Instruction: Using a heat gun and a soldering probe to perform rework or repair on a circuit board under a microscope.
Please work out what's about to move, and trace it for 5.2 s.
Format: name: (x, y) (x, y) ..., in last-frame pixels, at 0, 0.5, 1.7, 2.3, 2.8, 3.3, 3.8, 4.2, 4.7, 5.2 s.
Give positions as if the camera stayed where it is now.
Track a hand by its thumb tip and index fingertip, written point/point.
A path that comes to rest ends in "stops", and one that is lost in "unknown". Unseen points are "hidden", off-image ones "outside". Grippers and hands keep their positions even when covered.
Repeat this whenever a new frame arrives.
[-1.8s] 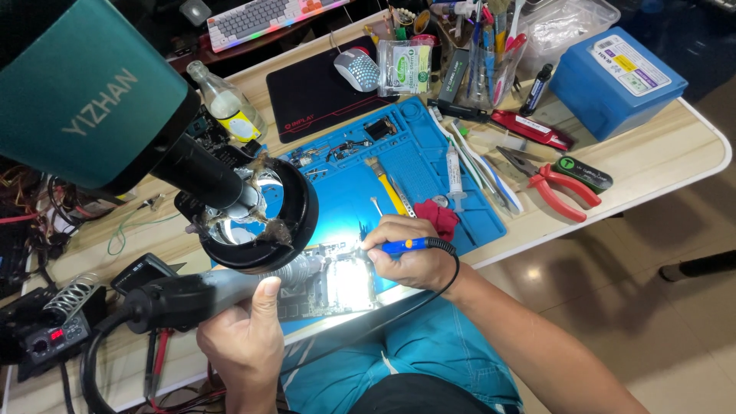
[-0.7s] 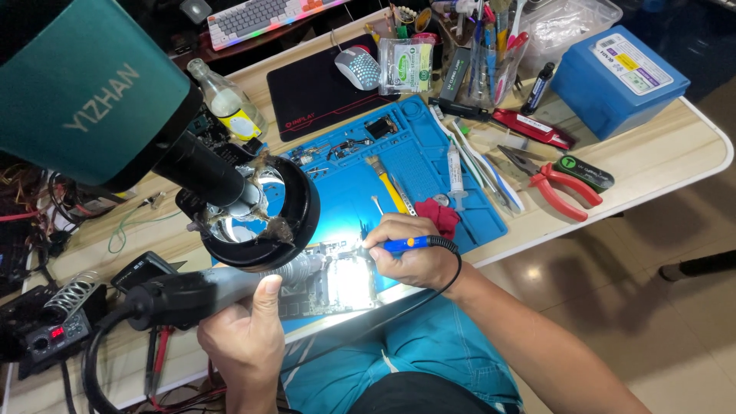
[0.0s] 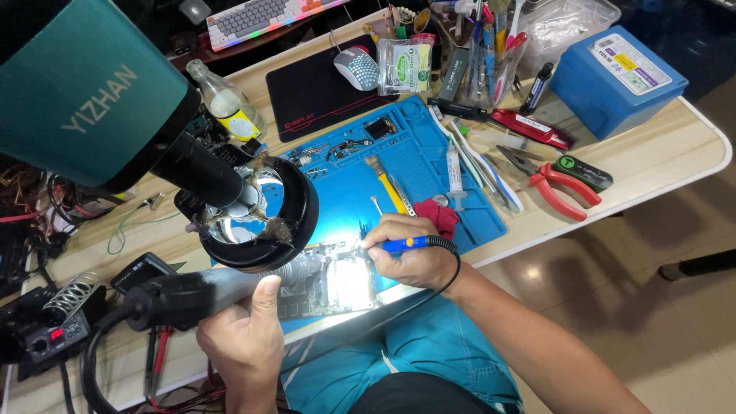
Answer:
black hot air gun: (219, 290) (218, 289) (219, 288) (210, 296) (199, 313) (167, 348) (192, 333) (215, 313) (218, 305) (219, 305)
left hand: (272, 277)/(259, 280) (272, 277)/(261, 281) (272, 276)/(258, 280) (262, 285)/(245, 273) (252, 297)/(242, 280) (223, 328)/(215, 304) (246, 318)/(231, 294) (265, 295)/(252, 278) (269, 289)/(254, 278) (270, 288)/(253, 277)

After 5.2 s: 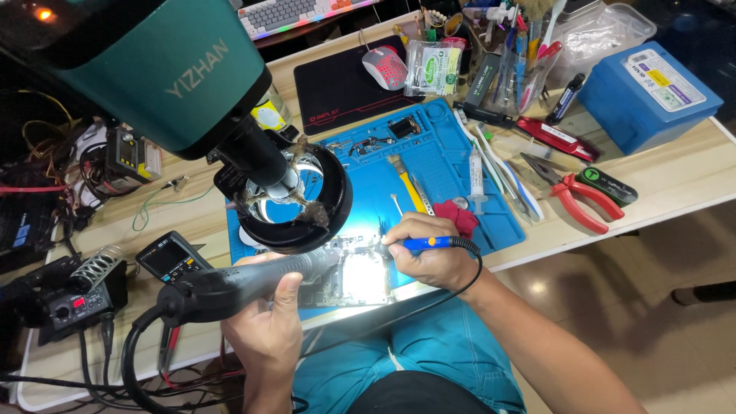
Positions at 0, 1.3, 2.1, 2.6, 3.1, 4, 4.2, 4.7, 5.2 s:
black hot air gun: (244, 284) (245, 283) (244, 282) (245, 282) (244, 283) (232, 313) (224, 321) (196, 358) hidden
left hand: (294, 272)/(277, 261) (293, 271)/(276, 260) (293, 271)/(276, 259) (294, 272)/(275, 259) (294, 272)/(275, 260) (283, 302)/(270, 279) (275, 311)/(257, 285) (231, 344)/(220, 313) unknown
right hand: (392, 244)/(386, 242) (393, 243)/(386, 242) (392, 244)/(386, 242) (394, 243)/(387, 242) (394, 243)/(387, 241) (401, 237)/(394, 232) stops

